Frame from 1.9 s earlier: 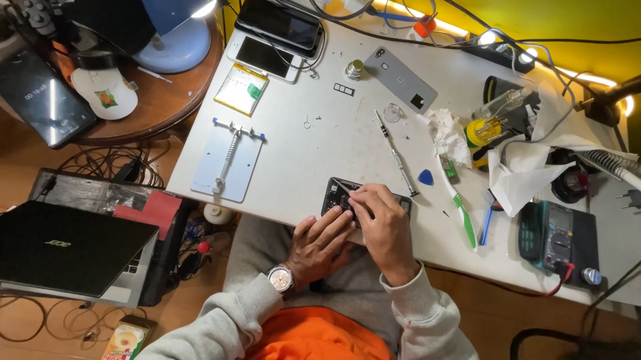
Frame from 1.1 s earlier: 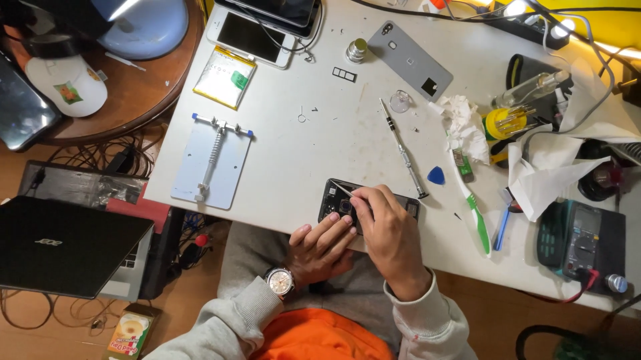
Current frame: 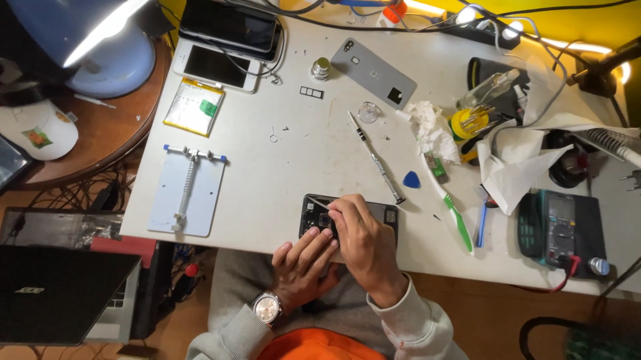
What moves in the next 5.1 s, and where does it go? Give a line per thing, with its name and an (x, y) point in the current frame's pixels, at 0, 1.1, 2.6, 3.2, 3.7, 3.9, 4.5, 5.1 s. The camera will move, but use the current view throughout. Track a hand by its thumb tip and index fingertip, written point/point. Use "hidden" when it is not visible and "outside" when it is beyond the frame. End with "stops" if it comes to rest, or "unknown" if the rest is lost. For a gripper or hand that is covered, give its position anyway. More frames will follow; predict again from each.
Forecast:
left hand: (335, 262)/(336, 243) (337, 258)/(335, 242) (335, 261)/(333, 244) (337, 262)/(334, 244) (334, 261)/(334, 243) (336, 261)/(334, 242) (337, 262)/(334, 243) (304, 219)/(298, 206)

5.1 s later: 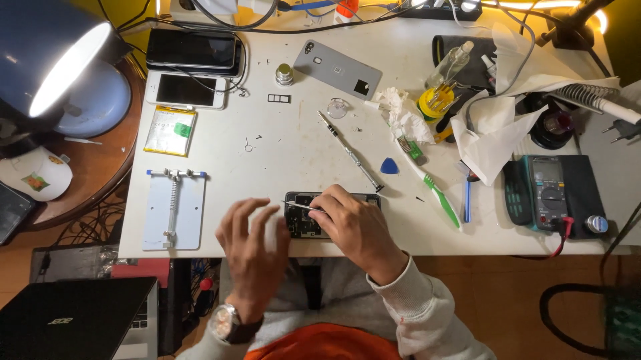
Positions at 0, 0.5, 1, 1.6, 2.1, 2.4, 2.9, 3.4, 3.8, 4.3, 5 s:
left hand: (283, 218)/(275, 207) (319, 251)/(323, 237) (331, 255)/(335, 238) stops

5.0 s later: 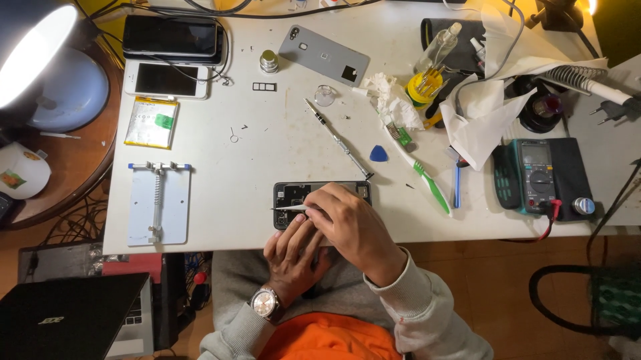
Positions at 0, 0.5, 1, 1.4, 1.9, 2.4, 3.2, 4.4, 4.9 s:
opened black smartphone without back cover: (322, 205) (321, 205) (321, 205) (322, 205) (323, 202) (324, 200) (322, 198) (322, 185) (322, 194)
metal tweezers: (302, 207) (303, 208) (303, 209) (300, 210) (299, 208) (302, 207) (303, 209) (303, 183) (310, 173)
left hand: (322, 244)/(321, 229) (321, 244)/(323, 227) (322, 243)/(322, 227) (323, 245)/(321, 228) (320, 244)/(323, 226) (321, 243)/(323, 224) (323, 244)/(324, 222) (351, 242)/(330, 209) (357, 241)/(323, 215)
right hand: (309, 210)/(308, 206) (309, 208)/(311, 202) (307, 213)/(304, 205) (307, 210)/(308, 209) (305, 207)/(307, 207) (307, 205)/(308, 203) (320, 209)/(305, 205) (317, 188)/(307, 180) (313, 178)/(310, 170)

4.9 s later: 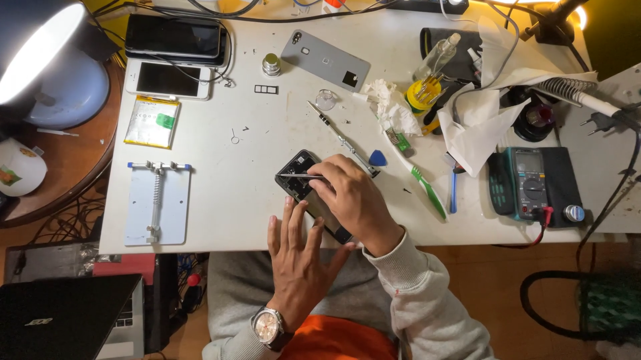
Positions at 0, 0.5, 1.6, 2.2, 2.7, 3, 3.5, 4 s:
metal tweezers: (309, 176) (311, 172) (317, 171) stops
left hand: (355, 244)/(322, 218) (335, 250)/(317, 229) (333, 253)/(319, 237) stops
right hand: (313, 181)/(310, 173) (312, 177)/(315, 166) (321, 176)/(318, 167) (315, 177)/(323, 171) (320, 172)/(323, 170) (320, 171)/(319, 159) (316, 172)/(322, 168) (315, 172)/(322, 167)

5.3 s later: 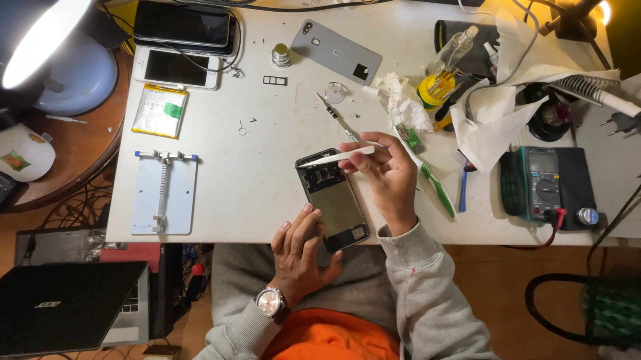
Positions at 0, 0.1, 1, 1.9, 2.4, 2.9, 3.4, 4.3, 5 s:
metal tweezers: (339, 157) (338, 157) (333, 158) (331, 155) (345, 156) (316, 182) (270, 188) (272, 193) (284, 192)
left hand: (339, 249)/(326, 231) (338, 249)/(325, 232) (338, 249)/(325, 231) (338, 249)/(324, 232) (341, 253)/(320, 223) (284, 177)/(287, 178) (260, 162)/(265, 177) (256, 156)/(268, 169) (280, 176)/(287, 175)
right hand: (354, 154)/(360, 141) (357, 153)/(355, 144) (355, 149)/(370, 125) (355, 145)/(357, 143) (376, 144)/(373, 135) (350, 194)/(354, 182) (273, 202)/(262, 198) (275, 200)/(269, 207) (286, 197)/(269, 197)

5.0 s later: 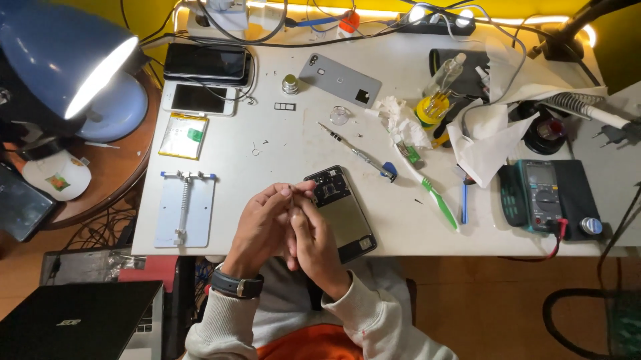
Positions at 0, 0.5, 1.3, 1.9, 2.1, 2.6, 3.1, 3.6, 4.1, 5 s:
metal tweezers: (293, 205) (293, 201) (293, 194) (288, 180) (290, 179) (298, 181) (345, 180) (356, 168) (349, 160) (342, 161)
left hand: (289, 190)/(296, 189) (269, 176)/(263, 186) (277, 178)/(282, 176) (271, 163)/(271, 164) (260, 158)/(254, 148) (268, 199)/(285, 198) (332, 237)/(322, 221) (351, 256)/(330, 225) stops
right hand: (295, 210)/(279, 211) (273, 240)/(272, 207) (294, 206)/(285, 189) (292, 190)/(286, 172) (295, 192)/(287, 171) (302, 194)/(298, 181) (355, 185)/(346, 176) (365, 172)/(375, 146) (346, 166)/(354, 153) (338, 162)/(347, 155)

